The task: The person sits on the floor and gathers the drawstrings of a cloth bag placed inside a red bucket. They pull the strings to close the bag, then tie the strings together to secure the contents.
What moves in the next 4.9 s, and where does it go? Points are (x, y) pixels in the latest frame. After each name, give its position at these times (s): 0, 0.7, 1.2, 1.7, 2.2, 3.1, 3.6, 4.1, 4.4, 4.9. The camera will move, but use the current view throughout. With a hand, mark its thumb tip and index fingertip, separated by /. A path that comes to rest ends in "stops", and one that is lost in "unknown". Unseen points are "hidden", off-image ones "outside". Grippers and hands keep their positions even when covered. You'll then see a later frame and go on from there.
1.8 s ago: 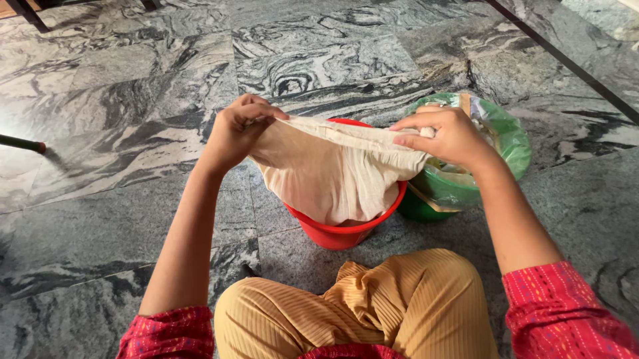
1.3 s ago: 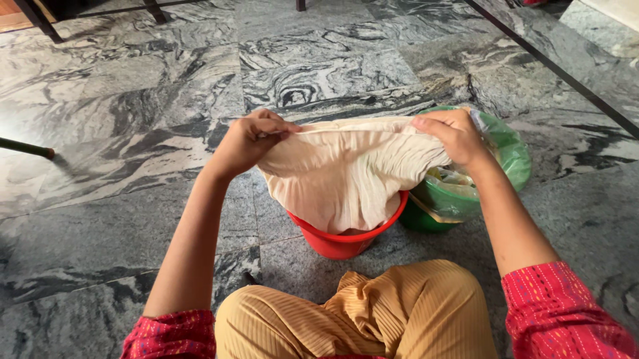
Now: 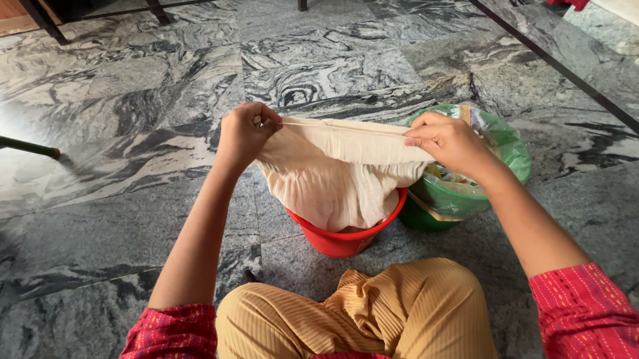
cream cloth bag: (337, 172) (352, 167) (349, 180) (349, 190) (341, 180) (341, 196) (348, 197) (341, 189) (336, 178) (335, 167)
red plastic bucket: (344, 234) (344, 234) (344, 234) (344, 234) (344, 234) (344, 234) (344, 234) (333, 223) (328, 244) (339, 242)
left hand: (279, 126)/(275, 119) (301, 124)/(305, 114) (327, 116)/(340, 109) (314, 105)/(319, 89) (368, 217)/(374, 204) (355, 154)/(349, 124) (355, 154)/(358, 145) (336, 111)/(327, 108) (338, 85)/(328, 85) (327, 64)/(319, 67)
right hand: (410, 144)/(406, 138) (420, 109)/(409, 105) (363, 112)/(355, 118) (324, 142)/(322, 124) (325, 125)/(325, 120) (331, 120)/(327, 125) (352, 143)/(346, 126) (386, 193)/(389, 177) (380, 197)/(380, 178) (347, 229)/(345, 229)

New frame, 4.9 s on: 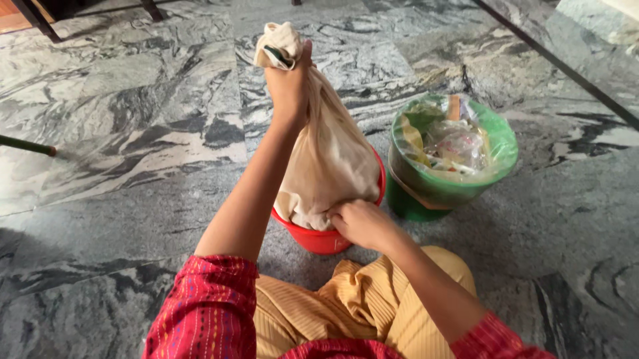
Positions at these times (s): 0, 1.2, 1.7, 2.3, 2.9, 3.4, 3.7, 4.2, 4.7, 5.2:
cream cloth bag: (321, 155) (310, 146) (329, 159) (324, 174) (321, 144) (336, 112) (331, 113) (334, 158) (338, 187) (337, 159)
red plastic bucket: (324, 231) (311, 218) (326, 236) (310, 241) (310, 241) (310, 241) (329, 218) (326, 227) (326, 227) (338, 214)
left hand: (309, 47)/(302, 50) (300, 58)/(300, 67) (319, 65)/(319, 73) (342, 112)/(321, 74) (306, 208)/(286, 198) (280, 190)/(271, 177) (298, 196)/(290, 174) (293, 214)/(264, 153) (321, 209)/(315, 189) (287, 176)/(282, 175)
right hand: (335, 217)/(334, 217) (369, 155)/(369, 146) (382, 195)/(388, 174) (320, 106)/(312, 94) outside/(369, 21) outside outside/(366, 2) (345, 101)/(348, 87) (320, 165)/(329, 159) (328, 107)/(330, 98)

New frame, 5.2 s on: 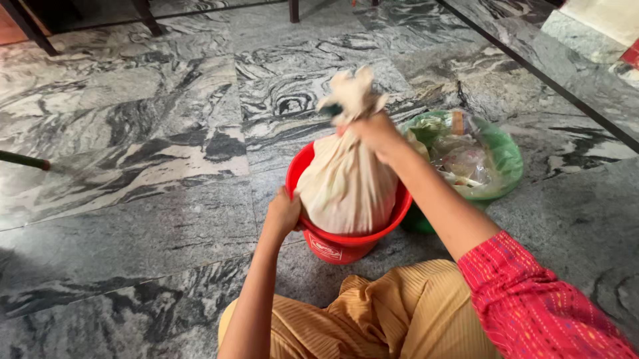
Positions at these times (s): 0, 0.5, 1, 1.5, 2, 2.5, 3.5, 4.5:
cream cloth bag: (347, 175) (334, 195) (349, 202) (347, 207) (343, 196) (335, 196) (340, 187) (344, 197)
red plastic bucket: (347, 229) (340, 250) (340, 250) (340, 250) (336, 243) (329, 245) (337, 232) (337, 232)
left hand: (294, 192)/(289, 191) (278, 194)/(265, 183) (358, 212)/(340, 175) (361, 183)/(357, 155) (357, 155)/(350, 148) (347, 147)/(344, 139) (337, 162)/(330, 155) (358, 208)/(356, 192)
right hand: (338, 124)/(340, 117) (334, 153)/(332, 141) (332, 139)/(340, 150) (338, 169)/(331, 151) (388, 212)/(404, 183) (379, 191)/(394, 168) (348, 247)/(352, 231) outside

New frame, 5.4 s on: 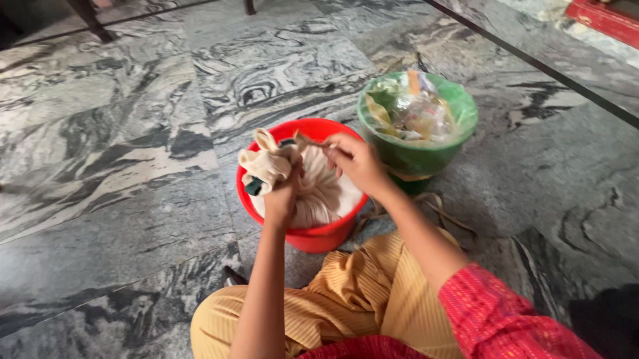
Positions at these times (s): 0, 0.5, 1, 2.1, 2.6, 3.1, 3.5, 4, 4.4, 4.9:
cream cloth bag: (305, 184) (290, 175) (292, 152) (293, 172) (288, 177) (291, 169) (277, 183) (285, 182) (280, 189) (283, 187)
red plastic bucket: (308, 214) (294, 220) (303, 231) (277, 220) stops
beige cloth string: (384, 204) (422, 210) (422, 210) (422, 210) (422, 210) (356, 210) (363, 208) (360, 196) (390, 210) (356, 187)
left hand: (299, 162)/(298, 162) (294, 135)/(287, 127) (262, 49)/(245, 46) (260, 201)/(259, 197) (284, 162)/(258, 135) (283, 136)/(281, 125) (267, 133)/(271, 143) (269, 147)/(275, 149) (278, 162)/(280, 162) (278, 153)/(282, 159)
right hand: (328, 152)/(324, 149) (348, 153)/(353, 134) (348, 192)/(361, 167) (260, 125)/(259, 121) (264, 132)/(267, 125) (272, 116)/(268, 110) (330, 186)/(313, 190) (337, 151)/(320, 149) (297, 204)/(294, 190) (335, 77)/(328, 71)

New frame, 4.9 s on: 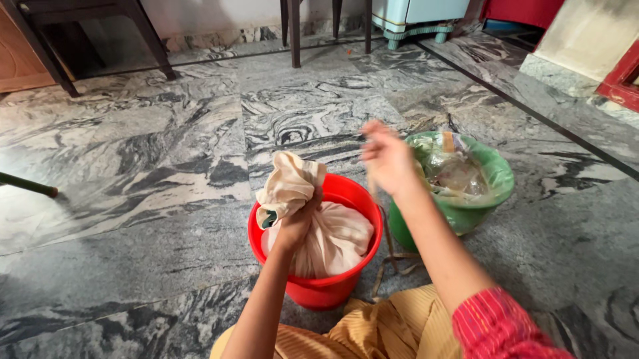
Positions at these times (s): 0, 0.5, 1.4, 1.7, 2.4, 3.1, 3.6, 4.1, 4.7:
beige cloth string: (387, 234) (392, 241) (377, 258) (377, 254) (383, 225) (374, 259) (367, 272) (368, 271) (366, 277)
left hand: (317, 194)/(319, 200) (310, 196)/(315, 197) (301, 188)/(304, 190) (305, 189)/(306, 190) (309, 198)/(317, 195) (312, 196)/(319, 196) (321, 205)/(331, 208) (321, 209)/(331, 210) (321, 202)/(330, 196)
right hand: (378, 130)/(372, 125) (336, 184)/(329, 168) (386, 288)/(375, 287) (369, 289)/(363, 288) (328, 179)/(331, 184) (365, 215)/(365, 207) (357, 188)/(339, 192) (355, 182)/(345, 190) (349, 185)/(330, 186)

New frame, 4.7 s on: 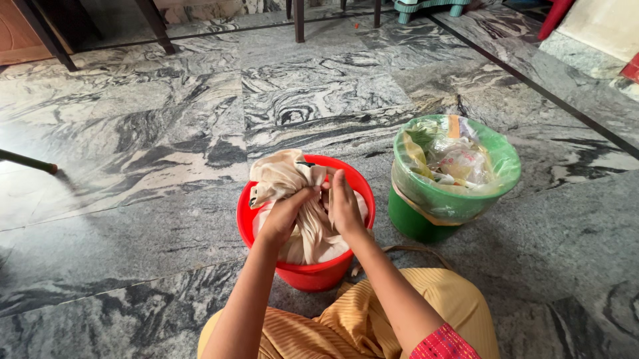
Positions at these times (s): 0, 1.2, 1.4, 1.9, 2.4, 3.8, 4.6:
beige cloth string: (357, 267) (362, 225) (378, 209) (368, 230) (352, 253) (369, 201) (369, 215)
left hand: (312, 190)/(322, 184) (299, 184)/(303, 177) (292, 179)/(292, 173) (293, 177)/(291, 169) (294, 182)/(294, 172) (280, 174)/(284, 172) (320, 190)/(321, 183)
right hand: (342, 173)/(323, 174) (379, 210)/(365, 202) (437, 230)/(427, 221) (388, 249)/(385, 236) (333, 207)/(331, 195) (398, 215)/(388, 210) (387, 213)/(378, 208)

